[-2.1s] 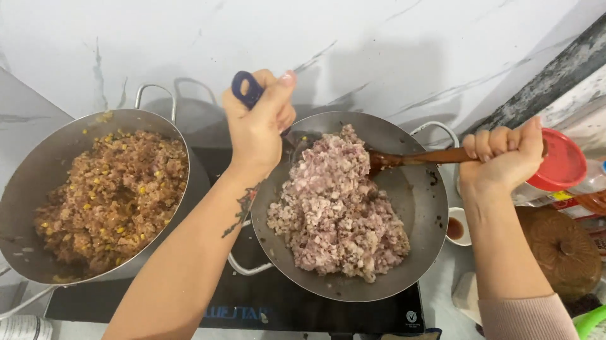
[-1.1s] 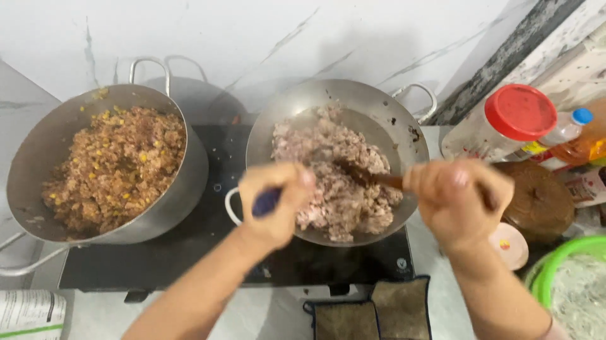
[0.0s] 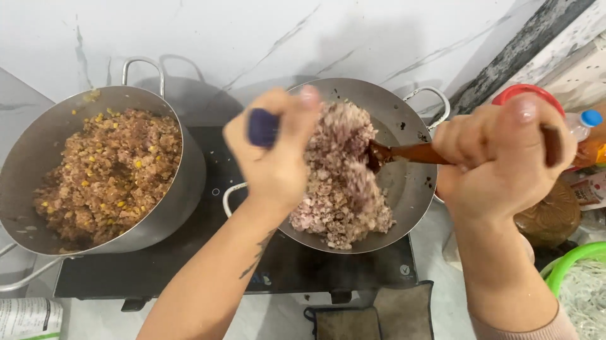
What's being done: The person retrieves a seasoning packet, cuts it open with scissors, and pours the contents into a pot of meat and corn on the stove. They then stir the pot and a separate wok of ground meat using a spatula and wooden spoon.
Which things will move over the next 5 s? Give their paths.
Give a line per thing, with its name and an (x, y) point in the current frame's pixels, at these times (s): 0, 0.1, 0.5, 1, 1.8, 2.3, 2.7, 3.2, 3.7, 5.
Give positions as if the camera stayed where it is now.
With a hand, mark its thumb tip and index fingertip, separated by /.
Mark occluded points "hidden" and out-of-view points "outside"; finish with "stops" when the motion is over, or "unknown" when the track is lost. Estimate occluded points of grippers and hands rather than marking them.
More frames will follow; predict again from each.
metal ladle with blue handle: (276, 140) (292, 138) (290, 147) (268, 112) (271, 169) (249, 124) (254, 121) (215, 149) (279, 155) (299, 217)
wooden spatula: (436, 153) (426, 157) (422, 155) (423, 95) (414, 166) (352, 262) (373, 206) (476, 163) (480, 151) (462, 200)
left hand: (308, 99)/(296, 145) (329, 102)/(305, 149) (334, 114)/(313, 158) (287, 74)/(268, 120) (303, 135)/(279, 172) (277, 81)/(255, 126) (286, 79)/(264, 124) (235, 97)/(236, 152) (305, 112)/(305, 158) (334, 261)/(304, 290)
right hand: (518, 105)/(499, 159) (498, 112)/(485, 165) (471, 107)/(471, 139) (493, 31)/(483, 87) (473, 153)/(427, 171) outside/(417, 319) (475, 221)/(438, 243) (603, 169)/(597, 199) outside/(556, 160) (600, 286)/(559, 281)

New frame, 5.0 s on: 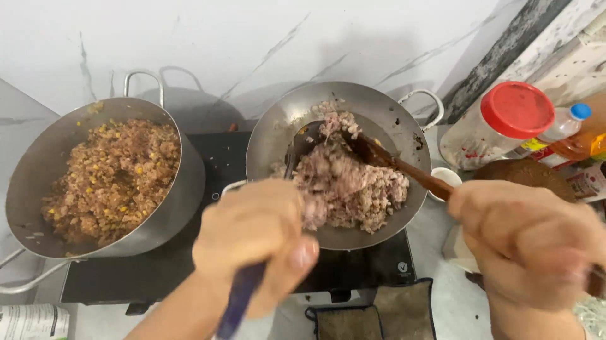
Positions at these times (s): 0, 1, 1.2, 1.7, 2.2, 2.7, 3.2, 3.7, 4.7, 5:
metal ladle with blue handle: (279, 203) (233, 162) (239, 155) (296, 146) (250, 144) (251, 130) (221, 164) (270, 120) (298, 177) (249, 126)
wooden spatula: (436, 186) (436, 169) (427, 161) (399, 151) (434, 185) (349, 191) (470, 166) (432, 131) (377, 211) (439, 126)
left hand: (308, 239)/(287, 271) (231, 121)/(229, 166) (238, 119)/(234, 162) (324, 127)/(321, 160) (271, 107)/(260, 151) (273, 89)/(255, 130) (235, 117)/(236, 165) (285, 85)/(283, 120) (336, 160)/(324, 197) (266, 86)/(258, 139)
right hand: (553, 254)/(529, 258) (517, 134)/(493, 166) (505, 128)/(478, 168) (455, 151)/(469, 177) (522, 152)/(523, 141) (396, 207)/(394, 220) (579, 150)/(580, 143) (508, 91)/(484, 131) (419, 245)/(418, 256) (577, 69)/(548, 126)

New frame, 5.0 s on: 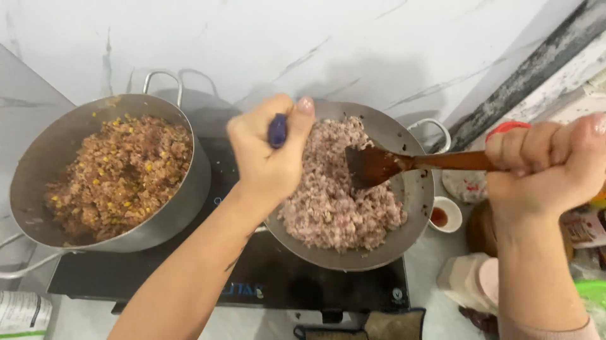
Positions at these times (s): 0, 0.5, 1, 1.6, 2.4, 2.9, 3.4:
metal ladle with blue handle: (282, 142) (278, 98) (287, 147) (315, 220) (261, 178) (310, 190) (272, 167)
wooden spatula: (454, 161) (422, 95) (436, 141) (423, 202) (436, 194) (428, 197) (481, 178)
left hand: (305, 107)/(287, 154) (300, 73)/(278, 109) (309, 142)/(302, 183) (351, 243)/(328, 265) (268, 156)/(261, 186) (346, 182)/(333, 215) (298, 131)/(276, 182)
right hand: (593, 124)/(560, 173) (480, 35)/(476, 77) (541, 130)/(530, 159) (485, 173)/(479, 206) (516, 172)/(490, 212) (501, 218)/(535, 220) (543, 156)/(537, 156)

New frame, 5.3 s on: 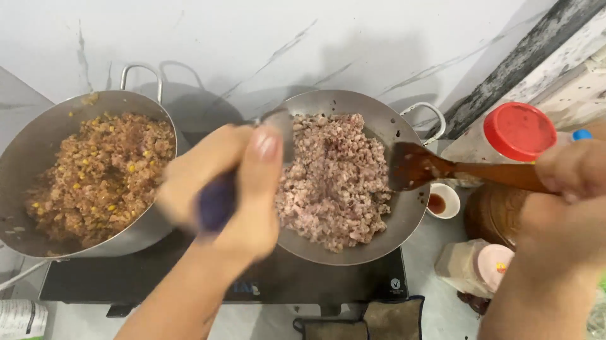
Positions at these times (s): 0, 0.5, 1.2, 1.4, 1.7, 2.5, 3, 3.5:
metal ladle with blue handle: (246, 165) (266, 99) (285, 219) (287, 219) (259, 240) (236, 189) (256, 239) (236, 253)
wooden spatula: (488, 173) (434, 120) (407, 190) (397, 213) (381, 205) (361, 205) (424, 204) (419, 316)
left hand: (263, 141)/(281, 185) (281, 66)/(264, 104) (322, 270)/(284, 288) (303, 240)/(297, 261) (273, 248)/(271, 281) (255, 146)/(246, 190) (273, 223)/(279, 256) (246, 314)/(209, 262)
right hand: (555, 205)/(579, 204) (517, 80)/(495, 117) unknown

